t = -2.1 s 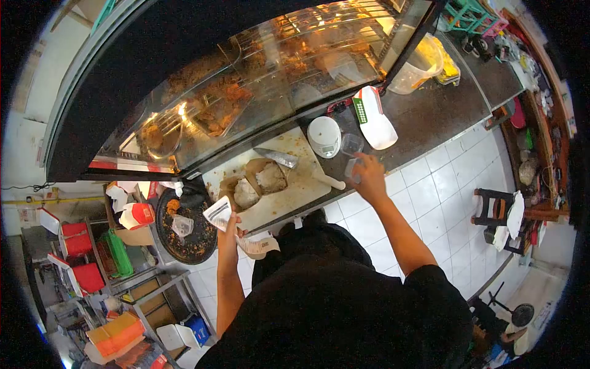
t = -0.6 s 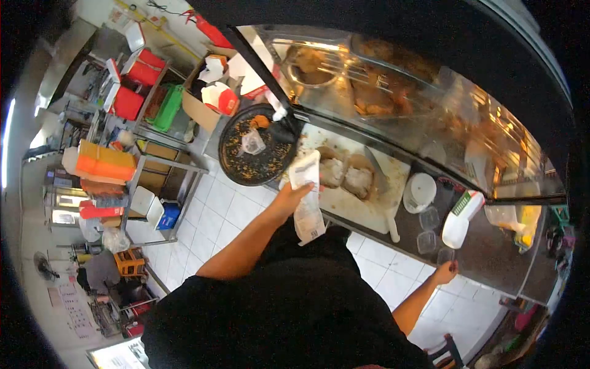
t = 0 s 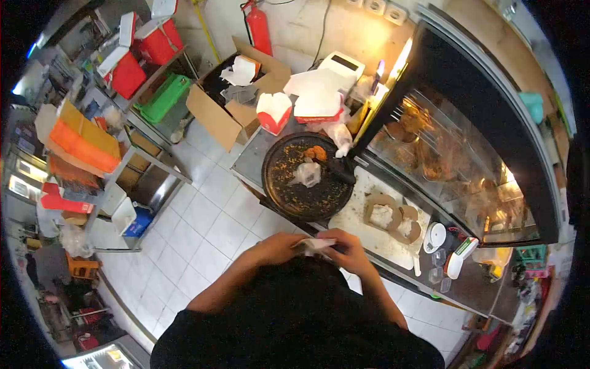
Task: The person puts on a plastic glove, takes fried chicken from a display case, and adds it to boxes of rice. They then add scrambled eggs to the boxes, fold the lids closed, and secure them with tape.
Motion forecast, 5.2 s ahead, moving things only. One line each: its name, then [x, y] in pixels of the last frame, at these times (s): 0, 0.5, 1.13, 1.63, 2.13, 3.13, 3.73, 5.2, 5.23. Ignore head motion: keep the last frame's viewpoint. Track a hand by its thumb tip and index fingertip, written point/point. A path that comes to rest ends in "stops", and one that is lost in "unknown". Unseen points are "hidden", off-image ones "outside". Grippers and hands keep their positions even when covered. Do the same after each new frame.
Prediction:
printed paper receipt: [315, 245] [193, 232] [168, 268] [159, 234] [146, 231] hidden [172, 191] [294, 278] [298, 275]
clear square plastic container: hidden hidden hidden hidden hidden hidden [77, 86] [239, 368] [248, 368]
left hand: [304, 251]/[312, 242] [187, 248]/[196, 247] [172, 272]/[175, 274] [162, 244]/[164, 248] [155, 226]/[156, 230] [164, 170]/[172, 171] [174, 182]/[184, 183] [295, 252]/[300, 295] [298, 249]/[304, 293]
right hand: [324, 250]/[322, 236] [206, 208]/[204, 205] [189, 132]/[190, 136] [130, 124]/[132, 127] [105, 109]/[107, 110] [93, 146]/[89, 149] [67, 100]/[64, 108] outside outside

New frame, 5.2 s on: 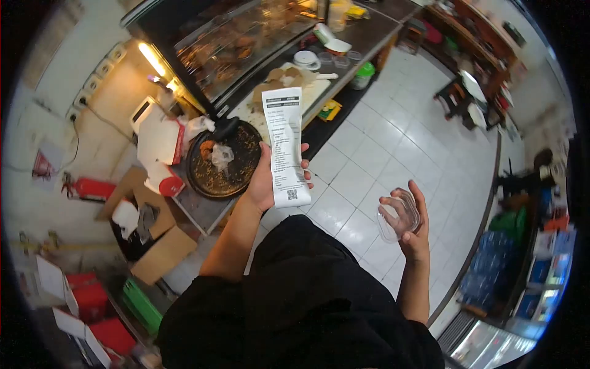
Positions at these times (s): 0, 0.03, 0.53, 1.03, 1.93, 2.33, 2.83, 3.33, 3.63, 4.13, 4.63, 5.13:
printed paper receipt: [286, 148] [283, 143] [256, 65] [259, 75] [206, 144] [210, 143] [226, 131] [228, 102] [243, 93] [248, 80] [201, 49] [229, 35]
clear square plastic container: [398, 216] [396, 205] [352, 72] [337, 60] [323, 67] stops
sliding glass door: [230, 55] [230, 55] [230, 55] [230, 55] [230, 55] [230, 55] [230, 55] [230, 55] [230, 55] [230, 55] [227, 46] [261, 25]
clear plastic glove: [221, 156] [221, 156] [221, 156] [221, 156] [222, 153] [224, 160] [211, 131] [204, 104] [207, 93] [219, 81] [282, 35] [299, 22]
left hand: [259, 141]/[307, 147] [256, 137]/[304, 142] [230, 68]/[275, 65] [244, 76]/[268, 73] [219, 151]/[211, 157] [217, 152]/[209, 157] [221, 137]/[215, 134] [216, 113]/[205, 108] [230, 105]/[221, 97] [233, 102]/[227, 91] [218, 59]/[199, 61] [251, 40]/[239, 41]
right hand: [404, 237]/[408, 181] [401, 224]/[404, 170] [349, 73]/[352, 57] [337, 65]/[342, 55] [260, 125]/[249, 126] [225, 156]/[221, 160] [217, 126]/[208, 129] [205, 81]/[190, 96] [207, 67]/[190, 85] [225, 51]/[204, 66] [284, 7]/[266, 10] [287, 5]/[273, 10]

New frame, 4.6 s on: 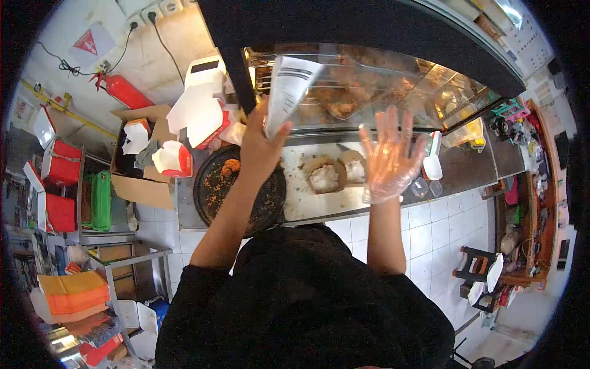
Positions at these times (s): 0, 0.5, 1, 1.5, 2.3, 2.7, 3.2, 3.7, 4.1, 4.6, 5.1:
printed paper receipt: [288, 94] [339, 93] [226, 197] [195, 232] [225, 196] [211, 203] [206, 188] [203, 193] [197, 202] [210, 190] [222, 181]
sliding glass door: [332, 90] [388, 94] [437, 100] stops
clear plastic glove: [391, 159] [434, 157] [379, 64] [383, 60] [378, 94] [338, 166] [378, 88] hidden hidden hidden [394, 86]
left hand: [294, 131]/[274, 107] [356, 127]/[346, 108] [233, 203]/[240, 195] [201, 235]/[206, 227] [231, 200]/[236, 193] [213, 205]/[223, 198] [183, 192]/[225, 178] [174, 200]/[226, 179] [169, 209]/[219, 184] [179, 194]/[235, 175] [191, 181]/[249, 172]
right hand: [425, 142]/[405, 113] [432, 142]/[413, 124] [360, 58]/[362, 49] [386, 39]/[388, 27] [362, 88]/[362, 79] [324, 163]/[324, 163] [376, 74]/[376, 60] [386, 30]/[385, 21] [387, 30]/[385, 20] [396, 44]/[393, 31] [382, 76]/[384, 69]

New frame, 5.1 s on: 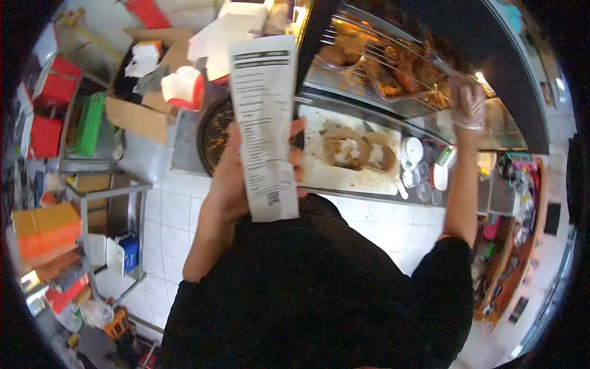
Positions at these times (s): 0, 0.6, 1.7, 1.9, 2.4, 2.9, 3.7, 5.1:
printed paper receipt: [266, 129] [283, 123] [264, 137] [265, 135] [288, 128] [276, 133] [264, 141] [273, 138]
clear plastic glove: [467, 101] [457, 127] [456, 96] [455, 90] [410, 136] [464, 75] [464, 78] [468, 81]
left hand: [225, 120]/[300, 128] [252, 112]/[311, 124] [222, 129]/[298, 132] [224, 127]/[298, 129] [251, 115]/[318, 128] [245, 122]/[305, 131] [234, 132]/[294, 137] [246, 126]/[302, 135]
right hand: [450, 83]/[454, 78] [447, 108]/[449, 98] [452, 48]/[460, 36] [442, 76]/[444, 64] [398, 128]/[393, 115] [456, 52]/[461, 48] [458, 55]/[464, 48] [464, 58]/[466, 53]

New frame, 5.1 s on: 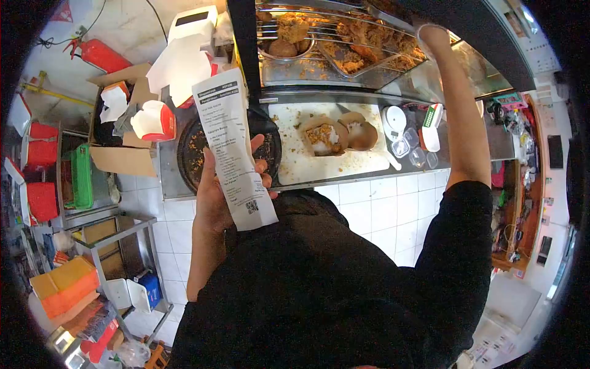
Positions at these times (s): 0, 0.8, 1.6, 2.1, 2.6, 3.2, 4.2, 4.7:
printed paper receipt: [232, 149] [222, 148] [270, 133] [286, 130] [208, 161] [200, 153] [332, 108] [489, 99]
sliding glass door: [452, 74] [452, 74] [452, 74] [452, 74] [452, 74] [452, 74] [452, 74] [462, 90]
clear plastic glove: [428, 33] [401, 115] [363, 138] [420, 49] [416, 79] [407, 118] [370, 185] [411, 235]
left hand: [203, 147]/[261, 139] [193, 147]/[248, 136] [243, 125]/[287, 131] [261, 123]/[301, 133] [184, 164]/[228, 151] [176, 152]/[219, 146] [340, 123]/[340, 114] [490, 101]/[479, 104]
right hand: [417, 11]/[418, 6] [391, 94]/[389, 97] [351, 136]/[351, 131] [410, 27]/[412, 17] outside [400, 100]/[403, 91] [353, 176]/[351, 174] [399, 229]/[397, 224]

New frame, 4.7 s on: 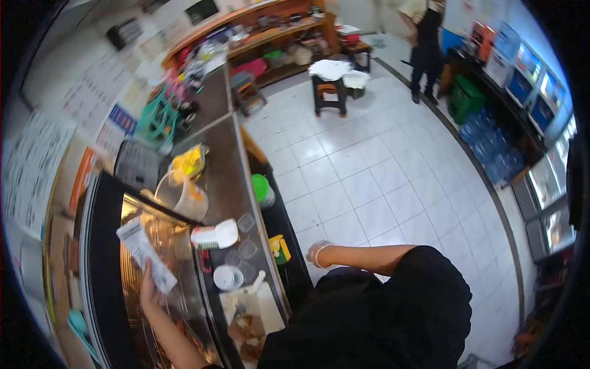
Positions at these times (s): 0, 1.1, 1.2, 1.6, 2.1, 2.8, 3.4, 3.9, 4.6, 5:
printed paper receipt: [146, 255] [174, 368] outside outside outside outside outside outside outside [267, 367]
brown paper rice box: [252, 351] [252, 351] [252, 351] [252, 351] [252, 351] [252, 351] [253, 351] [227, 248] [211, 211] [211, 211]
brown paper rice box: [246, 328] [246, 328] [246, 328] [246, 328] [246, 328] [246, 328] [235, 322] [209, 223] [200, 205] [200, 205]
sliding glass door: [161, 254] [178, 343] [180, 351] [190, 358] stops
clear plastic glove: [319, 254] [295, 282] [283, 299] outside outside outside outside hidden hidden hidden
left hand: [146, 259]/[158, 258] outside/[183, 365] outside outside outside outside outside outside outside [272, 365]/[261, 367]
right hand: [319, 261]/[315, 261] [298, 287]/[296, 283] [284, 308]/[280, 302] outside outside outside [248, 334]/[244, 332] [215, 228]/[213, 228] [214, 260]/[208, 258] [273, 359]/[274, 363]

